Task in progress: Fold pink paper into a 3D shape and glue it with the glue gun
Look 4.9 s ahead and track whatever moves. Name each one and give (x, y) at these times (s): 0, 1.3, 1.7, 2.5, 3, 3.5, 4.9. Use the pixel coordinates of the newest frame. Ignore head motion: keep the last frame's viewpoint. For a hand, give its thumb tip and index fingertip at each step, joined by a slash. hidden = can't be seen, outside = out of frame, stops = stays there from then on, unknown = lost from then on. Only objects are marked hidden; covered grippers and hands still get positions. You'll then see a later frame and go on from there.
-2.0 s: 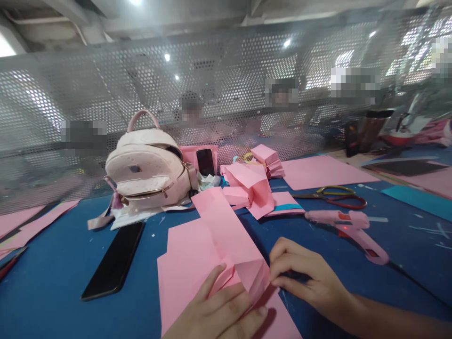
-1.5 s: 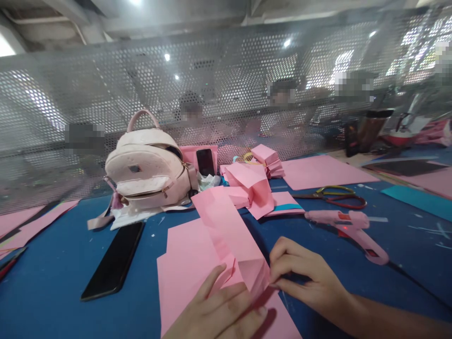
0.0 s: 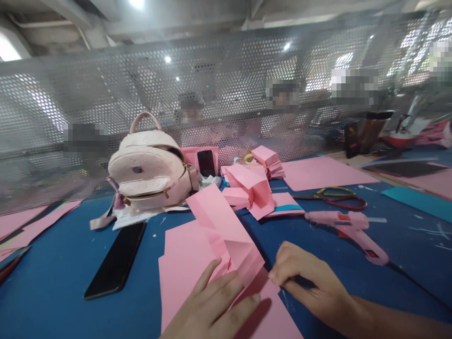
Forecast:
folded pink paper: (229, 247) (230, 249) (229, 247) (230, 247) (230, 246) (230, 247) (234, 259)
left hand: (244, 338)/(256, 294) (242, 326)/(260, 296) (248, 337)/(258, 297) outside/(257, 297) (243, 331)/(257, 296) outside/(256, 296) (258, 338)/(266, 331)
right hand: (276, 270)/(276, 285) (278, 313)/(281, 313) (278, 310)/(278, 312) outside (279, 313)/(290, 317) outside (277, 295)/(278, 307)

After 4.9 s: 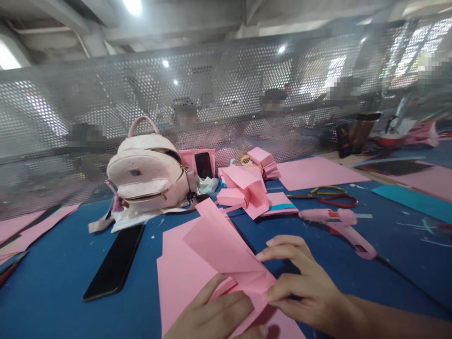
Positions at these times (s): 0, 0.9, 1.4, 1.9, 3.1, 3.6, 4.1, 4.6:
folded pink paper: (230, 256) (230, 257) (239, 252) (234, 250) (236, 247) (255, 257) (249, 271) (233, 280)
left hand: (251, 329)/(259, 323) (255, 331)/(264, 320) (249, 334)/(260, 318) (236, 330)/(252, 313) (241, 322)/(253, 312) (227, 313)/(241, 295) (181, 248)/(200, 252) (162, 231)/(182, 209)
right hand: (269, 289)/(270, 300) (264, 299)/(268, 311) (272, 289)/(269, 296) (272, 271)/(271, 277) (278, 258)/(278, 271) (284, 243)/(266, 227) (270, 234)/(261, 222) (270, 239)/(261, 240)

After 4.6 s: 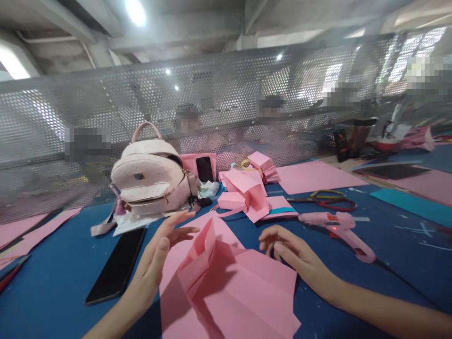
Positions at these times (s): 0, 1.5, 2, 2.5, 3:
folded pink paper: (234, 282) (206, 300) (203, 313) (209, 225) (199, 234)
left hand: (166, 233)/(185, 212) (194, 266)/(204, 251) (190, 248)/(195, 237) (204, 271)/(207, 251) (195, 274)/(190, 212)

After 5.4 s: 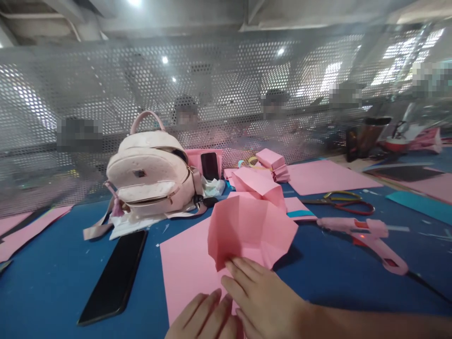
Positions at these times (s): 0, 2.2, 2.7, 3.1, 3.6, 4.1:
right hand: (230, 308)/(220, 281) outside/(262, 331) outside/(249, 289) outside/(246, 290) outside/(227, 285) outside/(224, 283)

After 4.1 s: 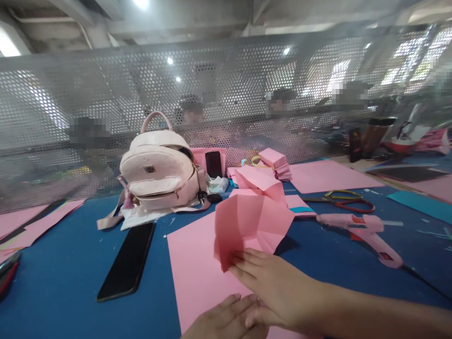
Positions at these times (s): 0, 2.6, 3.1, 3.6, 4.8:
folded pink paper: (249, 234) (248, 243) stops
pink glue gun: (363, 231) (368, 234) (368, 247) hidden (295, 303)
left hand: (253, 328)/(265, 317) (273, 329)/(275, 309) (257, 303)/(265, 282) (255, 305)/(264, 281) (251, 307)/(257, 287)
right hand: (239, 326)/(227, 270) (397, 254)/(384, 245) (364, 253)/(361, 251) unknown

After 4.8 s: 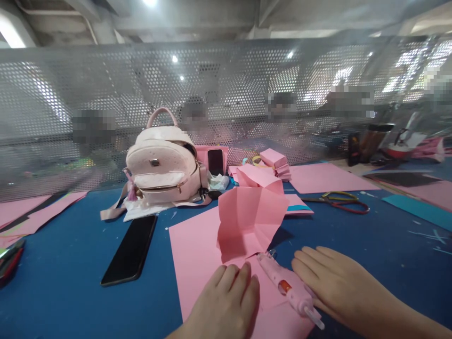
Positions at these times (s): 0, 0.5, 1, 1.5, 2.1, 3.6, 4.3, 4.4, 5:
pink glue gun: (291, 287) (301, 285) (303, 283) (291, 281) (309, 278) (272, 283) (259, 286) (260, 286) (271, 277)
left hand: (249, 293)/(255, 277) (248, 293)/(256, 277) (248, 294)/(256, 277) (248, 296)/(256, 281) (247, 298)/(256, 282) (225, 297)/(239, 277) (230, 302)/(238, 282) stops
right hand: (306, 270)/(296, 276) (306, 278)/(306, 285) (303, 283)/(309, 286) (290, 284)/(302, 286) (305, 276)/(325, 292) (276, 283)/(282, 288) (276, 283)/(270, 283) (277, 285)/(270, 283) (277, 278)/(289, 289)

